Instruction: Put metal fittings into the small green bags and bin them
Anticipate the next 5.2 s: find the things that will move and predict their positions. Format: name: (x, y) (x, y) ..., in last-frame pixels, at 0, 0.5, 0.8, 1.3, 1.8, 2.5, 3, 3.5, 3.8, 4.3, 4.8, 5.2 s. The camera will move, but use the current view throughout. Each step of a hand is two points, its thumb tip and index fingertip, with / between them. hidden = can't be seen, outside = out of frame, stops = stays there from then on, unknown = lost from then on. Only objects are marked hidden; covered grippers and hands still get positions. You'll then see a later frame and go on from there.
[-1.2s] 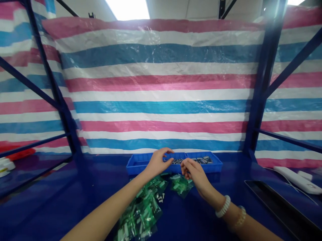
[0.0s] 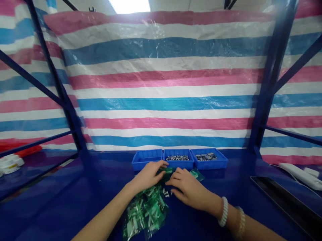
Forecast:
small silver metal fitting: (171, 192) (175, 192) (177, 170) (176, 174) (174, 174) (175, 173) (181, 159) hidden hidden hidden hidden hidden
small silver metal fitting: (167, 195) (167, 195) (167, 195) (167, 195) (167, 195) (167, 195) (167, 195) (167, 195) (166, 196) (173, 191) (176, 173) (175, 173)
left hand: (164, 173)/(171, 166) (165, 180)/(175, 170) (175, 172)/(174, 170) (176, 174)/(173, 173) (176, 175)/(172, 171) (175, 173)/(171, 174) (171, 168)/(169, 163) (169, 167)/(168, 165) (168, 167)/(167, 165) (169, 168)/(168, 167) (174, 170)/(175, 177) (176, 174)/(175, 174)
right hand: (173, 189)/(166, 187) (177, 191)/(174, 193) (176, 171)/(176, 169) (175, 177)/(174, 168) (177, 167)/(177, 176) (175, 174)/(174, 172) (181, 158)/(183, 158) (174, 188)/(170, 187) (168, 200)/(166, 193) (177, 191)/(173, 190) (176, 176)/(176, 172) (181, 175)/(176, 168)

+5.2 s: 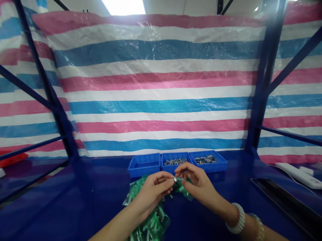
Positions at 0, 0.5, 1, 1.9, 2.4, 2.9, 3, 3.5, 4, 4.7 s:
small silver metal fitting: (171, 196) (171, 196) (171, 196) (171, 196) (171, 194) (176, 180) (175, 181) (174, 179) (173, 177) hidden
left hand: (176, 181)/(175, 180) (175, 178)/(173, 177) (177, 180)/(176, 188) (167, 169)/(168, 174) (169, 175)/(168, 173) (174, 177)/(173, 182) (176, 178)/(174, 183) (176, 184)/(170, 180) (173, 179)/(171, 179) (168, 171)/(168, 173)
right hand: (181, 182)/(177, 174) (177, 177)/(176, 179) (175, 181)/(172, 179) (185, 160)/(181, 155) (173, 196)/(172, 195) (173, 184)/(174, 179) (173, 184)/(174, 179) (179, 180)/(175, 175) (175, 183)/(172, 176) (186, 154)/(184, 151)

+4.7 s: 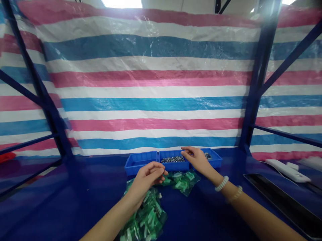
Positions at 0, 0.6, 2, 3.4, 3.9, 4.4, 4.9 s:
small silver metal fitting: (160, 195) hidden (172, 178) (175, 182) (180, 148) hidden hidden
left hand: (165, 168)/(165, 170) (163, 189)/(169, 185) (172, 176)/(169, 175) (171, 183)/(169, 177) (165, 171)/(160, 168) (155, 163)/(158, 157) (150, 165)/(158, 158)
right hand: (183, 152)/(181, 148) (179, 171)/(174, 170) (172, 179)/(168, 171) (175, 191)/(176, 181) (179, 148)/(179, 150) (185, 164)/(181, 162) (187, 162)/(181, 162)

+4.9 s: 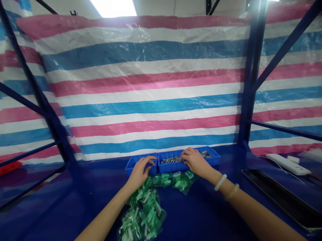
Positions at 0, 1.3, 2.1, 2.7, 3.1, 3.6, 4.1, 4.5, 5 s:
bunch of small green bags: (140, 224) (139, 233) (180, 206) stops
small green bag: hidden hidden hidden hidden (164, 180) (169, 184) (172, 184) (172, 192) (144, 150)
left hand: (149, 167)/(156, 160) (138, 155)/(140, 154) (152, 167)/(155, 166) (190, 232)/(189, 211) (168, 179)/(163, 178) (169, 179)/(167, 173) (166, 183)/(166, 187) (161, 196)/(168, 202) (142, 147)/(139, 144)
right hand: (186, 161)/(180, 162) outside/(126, 232) (181, 166)/(173, 167) (188, 166)/(182, 167) (173, 176)/(173, 183) (172, 179)/(175, 183) (176, 186)/(177, 182) (187, 186)/(182, 193) (185, 168)/(182, 166)

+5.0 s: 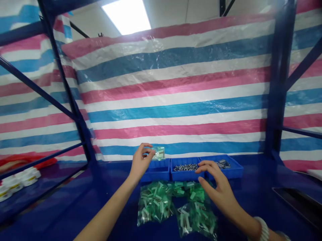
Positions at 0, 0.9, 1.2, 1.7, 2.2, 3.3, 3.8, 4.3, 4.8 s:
small green bag: (157, 153) (163, 168) (163, 168) (163, 168) (163, 168) hidden hidden hidden hidden
small green bag: (178, 189) (178, 189) (181, 187) (184, 185) (185, 187) (162, 166) stops
small green bag: hidden hidden hidden hidden hidden (176, 189) (180, 190) (183, 190) (185, 184)
left hand: (156, 150)/(153, 148) (178, 193)/(186, 186) (175, 187)/(180, 186) (184, 187)/(175, 193) (179, 196)/(185, 204) (158, 161)/(155, 159) (179, 203)/(184, 194) (181, 180)/(178, 184) (185, 192)/(179, 182)
right hand: (201, 177)/(197, 174) (197, 187)/(191, 186) (199, 181)/(193, 178) (190, 187)/(193, 188) (200, 190)/(195, 195) (197, 178)/(193, 178) (198, 179)/(194, 179) (189, 191)/(188, 189) (191, 188)/(190, 183)

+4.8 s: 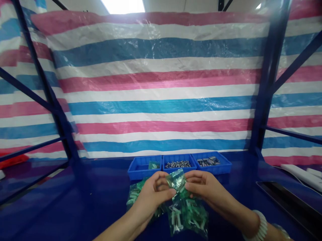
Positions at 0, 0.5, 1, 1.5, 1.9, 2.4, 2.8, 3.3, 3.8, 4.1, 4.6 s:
small green bag: (178, 183) (182, 200) (170, 177) (154, 163) (154, 165) (154, 165) (154, 165) (154, 165) (154, 165) (154, 165) hidden
small green bag: hidden hidden hidden (165, 188) (165, 188) (172, 189) (179, 191) (179, 189) (176, 191) (181, 193) (157, 160)
left hand: (177, 191)/(170, 181) (167, 213)/(172, 223) (167, 176)/(163, 176) (149, 158)/(145, 154) (155, 167)/(155, 166) (177, 188)/(179, 188) (172, 177)/(169, 186) (176, 185)/(172, 177) (164, 194)/(174, 201) (175, 194)/(179, 182) (155, 155)/(155, 160)
right hand: (183, 187)/(182, 181) (201, 199)/(192, 205) (186, 187)/(180, 169) (189, 175)/(184, 169) (189, 177)/(185, 174) (191, 177)/(187, 178) (184, 179)/(178, 189) (183, 186)/(183, 193) (191, 204)/(178, 210) (190, 187)/(185, 185) (195, 164)/(193, 165)

